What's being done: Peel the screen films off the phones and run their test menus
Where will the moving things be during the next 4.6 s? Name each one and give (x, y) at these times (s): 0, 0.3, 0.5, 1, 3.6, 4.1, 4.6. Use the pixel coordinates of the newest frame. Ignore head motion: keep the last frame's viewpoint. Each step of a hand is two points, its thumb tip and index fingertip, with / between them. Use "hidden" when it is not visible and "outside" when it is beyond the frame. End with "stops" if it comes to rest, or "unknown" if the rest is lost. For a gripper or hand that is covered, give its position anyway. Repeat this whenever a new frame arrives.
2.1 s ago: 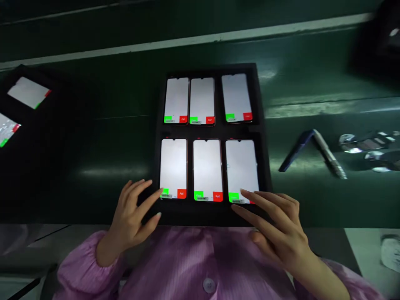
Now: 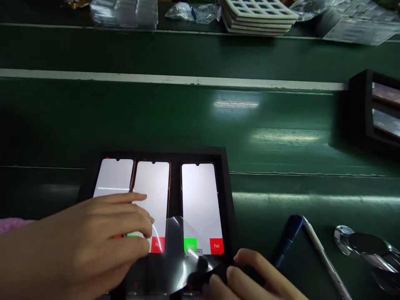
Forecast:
clear screen film with barcode label: hidden (200, 213) (198, 172) (203, 154) (194, 206) stops
clear screen film with barcode label: (112, 190) (112, 190) (112, 190) (112, 190) (70, 203) (90, 199) (106, 197)

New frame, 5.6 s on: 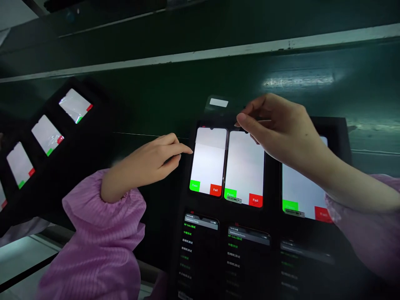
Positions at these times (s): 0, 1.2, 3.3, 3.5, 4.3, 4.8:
clear screen film with barcode label: (214, 125) (207, 167) hidden (212, 174) (208, 163) (207, 163)
left hand: (180, 155)/(193, 153) (184, 198)/(187, 182) (183, 200)/(180, 167) (195, 217)/(206, 188) (196, 172)/(200, 171) (192, 180)/(194, 181)
right hand: (235, 119)/(242, 120) (239, 193)/(230, 179) unknown

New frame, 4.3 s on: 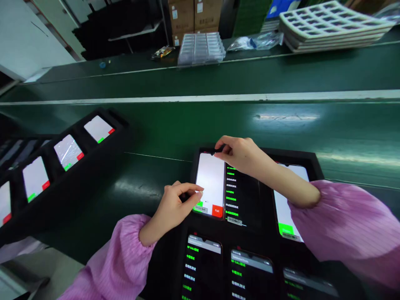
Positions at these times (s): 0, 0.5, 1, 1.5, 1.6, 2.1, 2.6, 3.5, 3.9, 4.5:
clear screen film with barcode label: (210, 185) (211, 185) (216, 169) stops
left hand: (200, 192)/(204, 192) (197, 199)/(199, 201) (192, 224)/(192, 199) (225, 196)/(210, 161) (228, 188)/(211, 153) (228, 182)/(207, 150) (230, 177)/(210, 151) (226, 175)/(208, 149) (227, 174)/(207, 147) (208, 298)/(207, 255)
right hand: (217, 153)/(215, 151) (231, 160)/(228, 152) (361, 272)/(324, 248) (351, 199)/(317, 182) (342, 186)/(308, 174) (263, 168)/(250, 157) (260, 155)/(247, 155) (327, 180)/(294, 176) (315, 176)/(291, 170) outside

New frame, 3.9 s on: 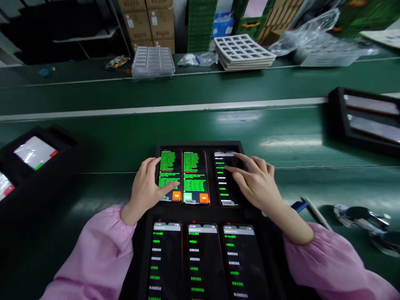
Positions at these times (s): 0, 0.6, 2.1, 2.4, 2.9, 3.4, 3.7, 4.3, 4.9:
left hand: (177, 180)/(161, 158) (166, 299)/(160, 260) (159, 294)/(149, 254) outside/(141, 253) outside/(153, 260) outside (159, 216)/(155, 187) (159, 213)/(160, 194) outside/(155, 277)
right hand: (234, 170)/(225, 167) (260, 299)/(246, 268) (215, 294)/(210, 264) outside/(288, 280) outside/(214, 274) outside (227, 228)/(223, 203) (212, 206)/(207, 197) outside/(213, 293)

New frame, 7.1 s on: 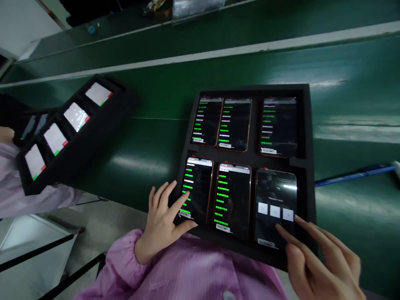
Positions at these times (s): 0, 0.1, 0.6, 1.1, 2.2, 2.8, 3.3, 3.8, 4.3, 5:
left hand: (193, 220)/(188, 194) (192, 224)/(185, 196) (189, 230)/(188, 204) (188, 228)/(190, 204) (190, 220)/(187, 191) (197, 113)/(201, 114) (198, 137)/(197, 124) (203, 144)/(199, 129) (203, 146)/(201, 132) (201, 146)/(202, 132)
right hand: (289, 242)/(287, 226) (289, 242)/(286, 224) (288, 242)/(277, 224) (282, 237)/(277, 222) (237, 235)/(235, 219) (239, 232)/(235, 217) (237, 233)/(234, 217) (241, 228)/(235, 218) (261, 188)/(253, 175) (295, 134)/(275, 134)

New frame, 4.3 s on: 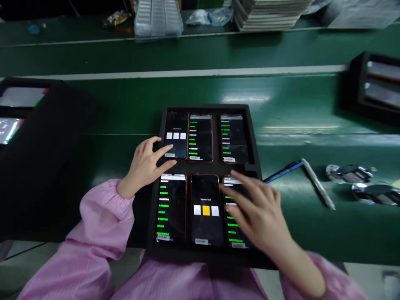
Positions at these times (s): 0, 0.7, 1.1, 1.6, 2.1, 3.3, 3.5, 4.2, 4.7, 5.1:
left hand: (174, 161)/(171, 146) (173, 161)/(172, 146) (174, 154)/(168, 137) (201, 146)/(197, 135) (196, 153)/(192, 138) (198, 164)/(195, 147) (199, 164)/(195, 147) (198, 163)/(194, 147) (200, 158)/(196, 146) (198, 167)/(195, 139)
right hand: (226, 196)/(219, 183) (244, 145)/(232, 144) (246, 151)/(235, 147) (243, 151)/(234, 148) (242, 151)/(235, 149) (247, 141)/(240, 140) (267, 171)/(250, 164) (263, 240)/(242, 227) (264, 239)/(244, 227) (276, 269)/(256, 243)

